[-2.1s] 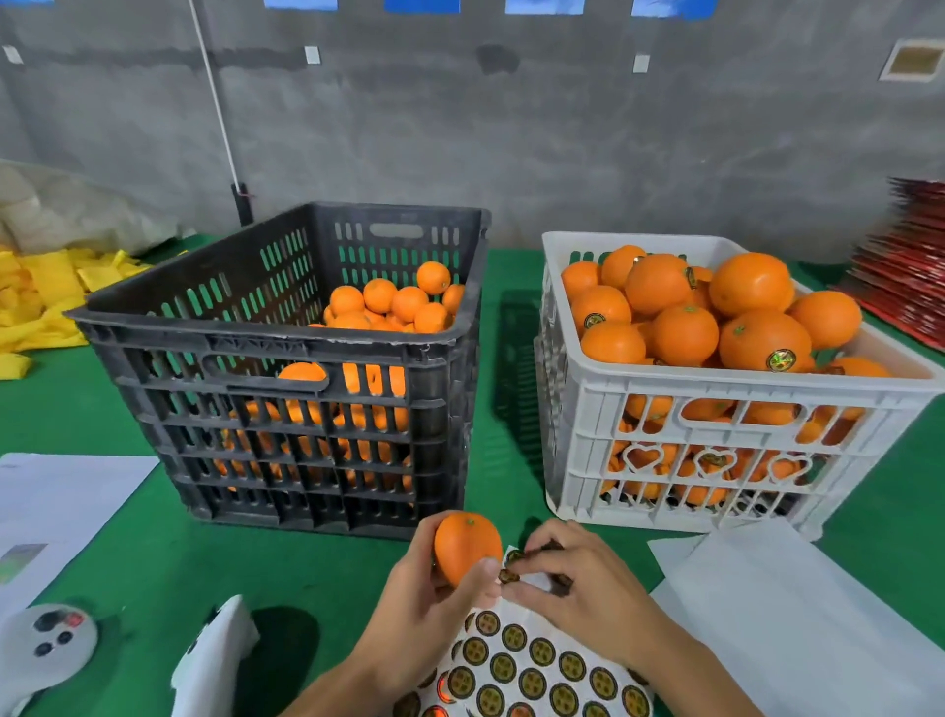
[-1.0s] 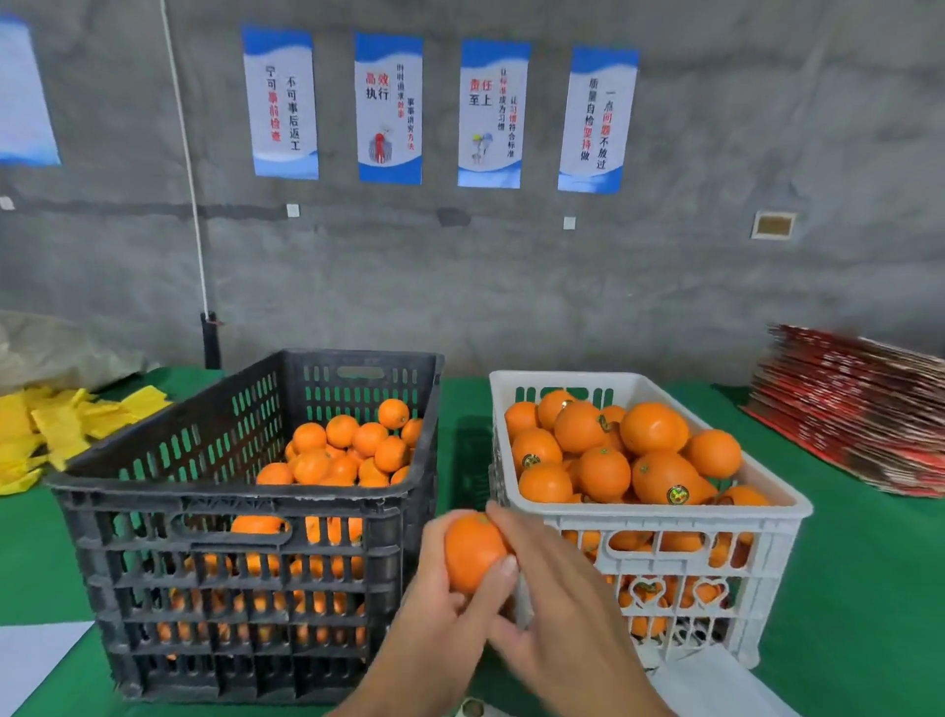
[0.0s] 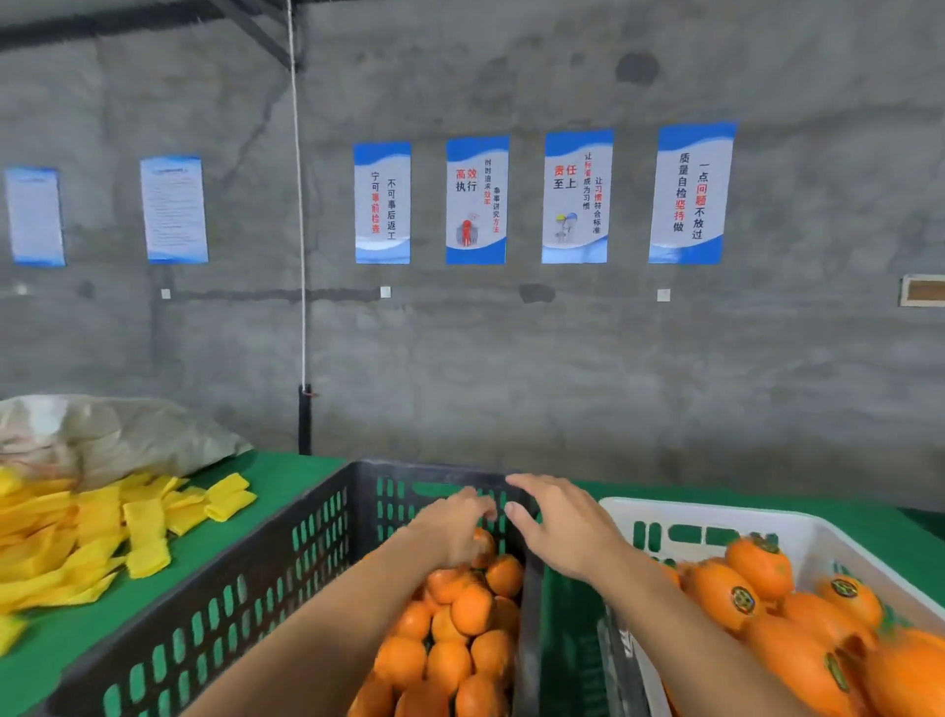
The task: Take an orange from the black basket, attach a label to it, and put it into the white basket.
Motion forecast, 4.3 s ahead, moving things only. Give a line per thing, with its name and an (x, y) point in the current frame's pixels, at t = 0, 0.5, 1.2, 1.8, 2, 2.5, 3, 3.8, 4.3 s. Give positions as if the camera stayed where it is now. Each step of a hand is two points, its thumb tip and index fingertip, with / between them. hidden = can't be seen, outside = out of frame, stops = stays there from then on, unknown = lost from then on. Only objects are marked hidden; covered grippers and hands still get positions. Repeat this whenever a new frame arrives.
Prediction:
orange: hidden (479, 554) outside outside outside outside outside outside outside
left hand: (480, 543)/(489, 516) (475, 562)/(492, 537) outside outside outside outside outside outside outside
right hand: (508, 499)/(507, 469) (518, 501)/(511, 481) outside outside outside outside outside outside outside

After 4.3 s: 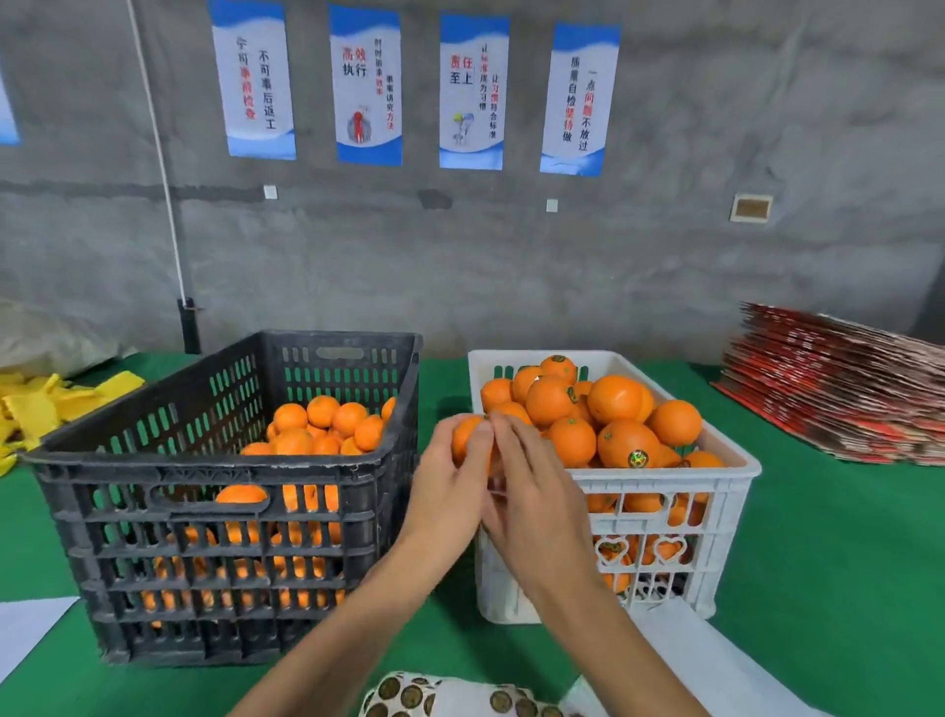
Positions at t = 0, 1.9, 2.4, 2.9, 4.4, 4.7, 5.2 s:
sheet of round stickers: (480, 701) (480, 701) (480, 701) (480, 701) (480, 701) outside outside
right hand: (483, 491)/(499, 424) (315, 388)/(319, 386) (316, 387)/(319, 402) (335, 388)/(325, 381) (507, 644)/(507, 652) (490, 716)/(504, 667) outside/(440, 675)

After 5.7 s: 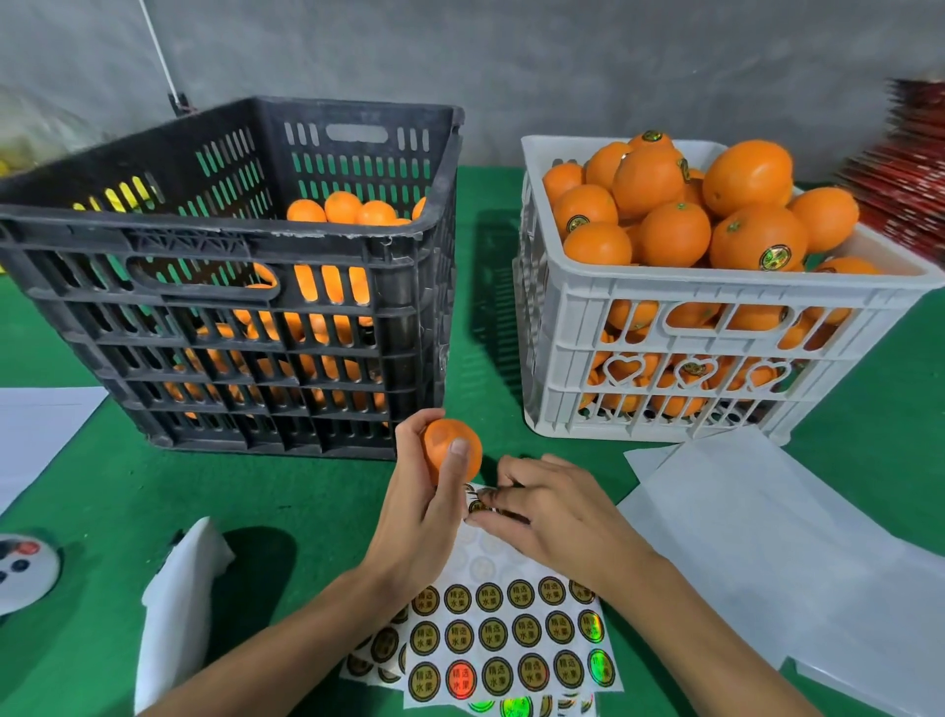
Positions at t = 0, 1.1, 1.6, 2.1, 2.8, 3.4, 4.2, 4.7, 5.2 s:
orange: (452, 451) (448, 449) (450, 450) (464, 457) (703, 90) (680, 156) stops
orange: hidden hidden hidden hidden hidden hidden hidden (424, 128) (508, 405)
left hand: (459, 445)/(451, 420) (447, 437)/(443, 417) (452, 438)/(449, 421) (472, 449)/(466, 417) (559, 68)/(554, 31) (404, 270)/(393, 249) unknown
right hand: (470, 522)/(483, 504) (463, 521)/(460, 506) (490, 480)/(497, 503) (486, 469)/(473, 427) (714, 85)/(780, 9) (408, 130)/(441, 115) (455, 154)/(440, 174) (411, 100)/(450, 56) (492, 439)/(520, 351)

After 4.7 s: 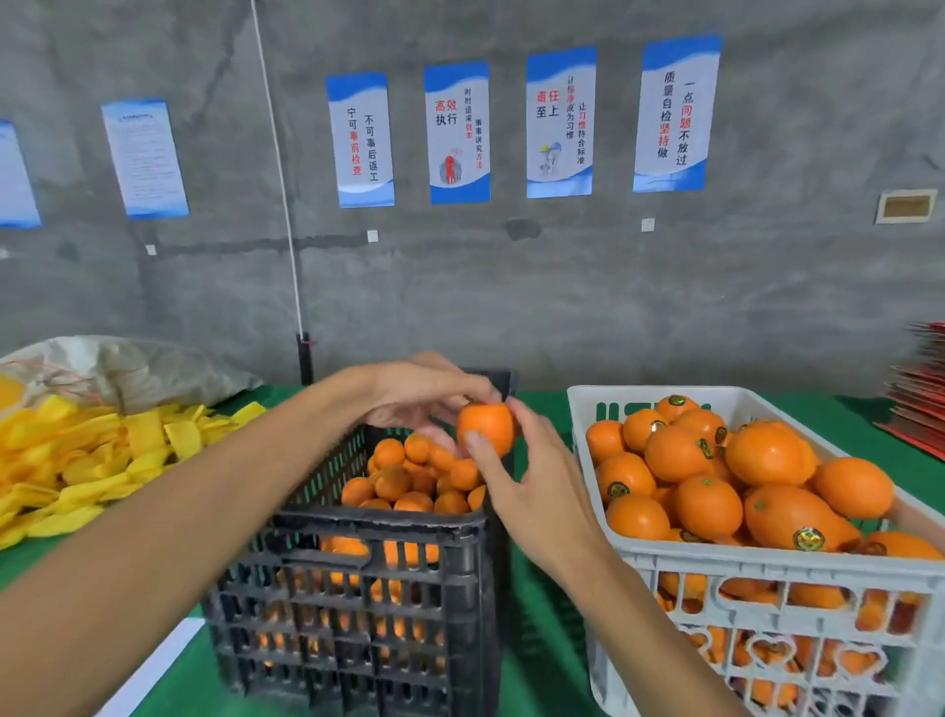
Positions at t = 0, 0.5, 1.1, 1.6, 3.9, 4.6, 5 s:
orange: (486, 429) (566, 675) outside outside (710, 416) stops
orange: hidden hidden hidden hidden (480, 428) (552, 700) outside
left hand: (497, 408)/(494, 419) (596, 711)/(581, 651) outside/(509, 709) outside (482, 439)/(500, 419) outside/(563, 663) outside/(532, 684)
right hand: (477, 433)/(504, 391) outside/(572, 627) outside outside (486, 435)/(507, 394) outside/(582, 669) outside

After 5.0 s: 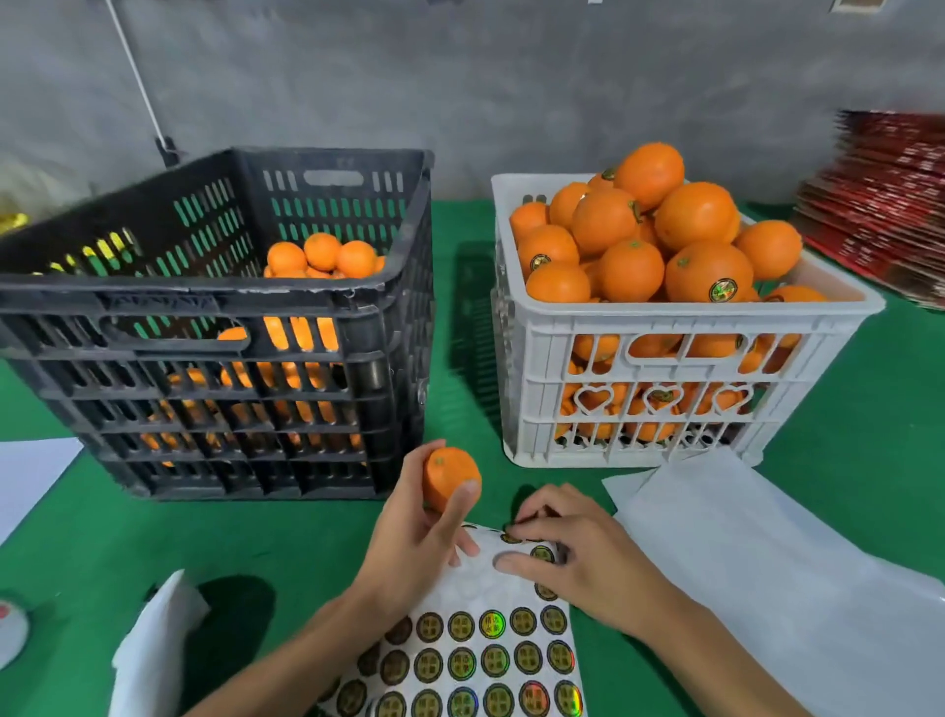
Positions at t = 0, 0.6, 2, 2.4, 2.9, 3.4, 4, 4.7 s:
orange: (450, 479) (467, 488) (606, 160) stops
orange: hidden hidden hidden hidden hidden hidden (333, 108) (484, 502)
round holographic sticker: (511, 535) (500, 468) hidden hidden hidden hidden hidden hidden
left hand: (475, 486)/(450, 446) (492, 508)/(464, 443) (278, 268)/(281, 236) unknown
right hand: (498, 558)/(499, 528) (506, 470)/(499, 466) (409, 151)/(420, 142) (312, 240)/(333, 241) (316, 229)/(336, 241) (320, 229)/(340, 242) (321, 100)/(333, 72) (470, 540)/(486, 454)

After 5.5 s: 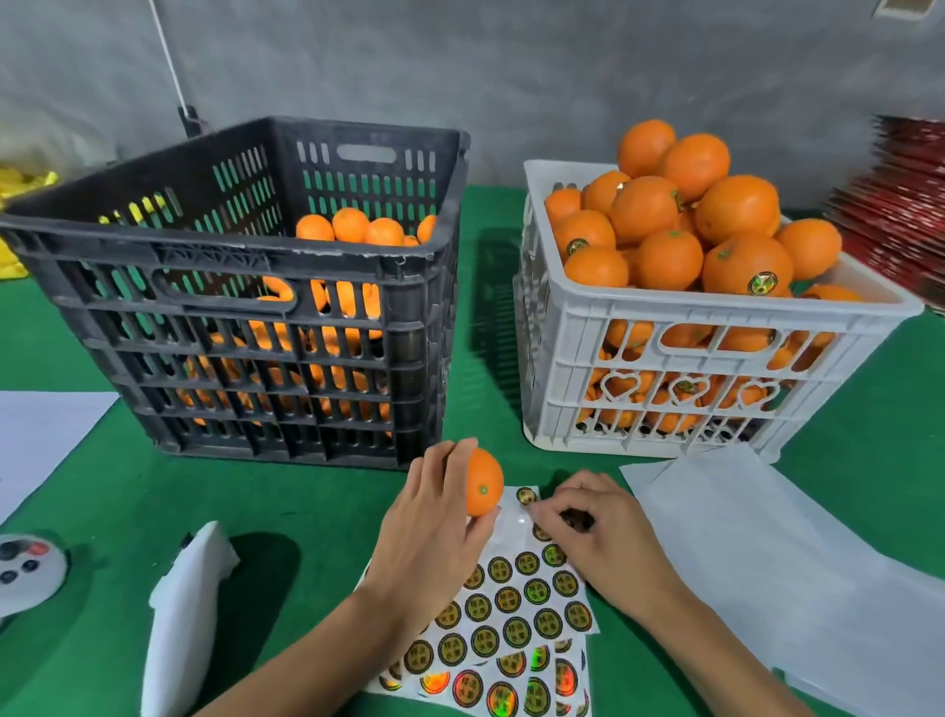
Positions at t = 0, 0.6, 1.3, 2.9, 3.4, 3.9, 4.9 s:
orange: (477, 482) (487, 484) (828, 105) hidden hidden hidden hidden
orange: hidden hidden hidden hidden (447, 104) (530, 406) (483, 491)
left hand: (499, 509)/(471, 441) (502, 497)/(485, 425) (638, 137)/(641, 88) (434, 405)/(434, 379) unknown
right hand: (529, 509)/(534, 521) (505, 464)/(490, 451) (805, 113)/(867, 73) (437, 181)/(400, 170) (452, 93)/(466, 60) (559, 412)/(557, 368) (523, 492)/(526, 513)

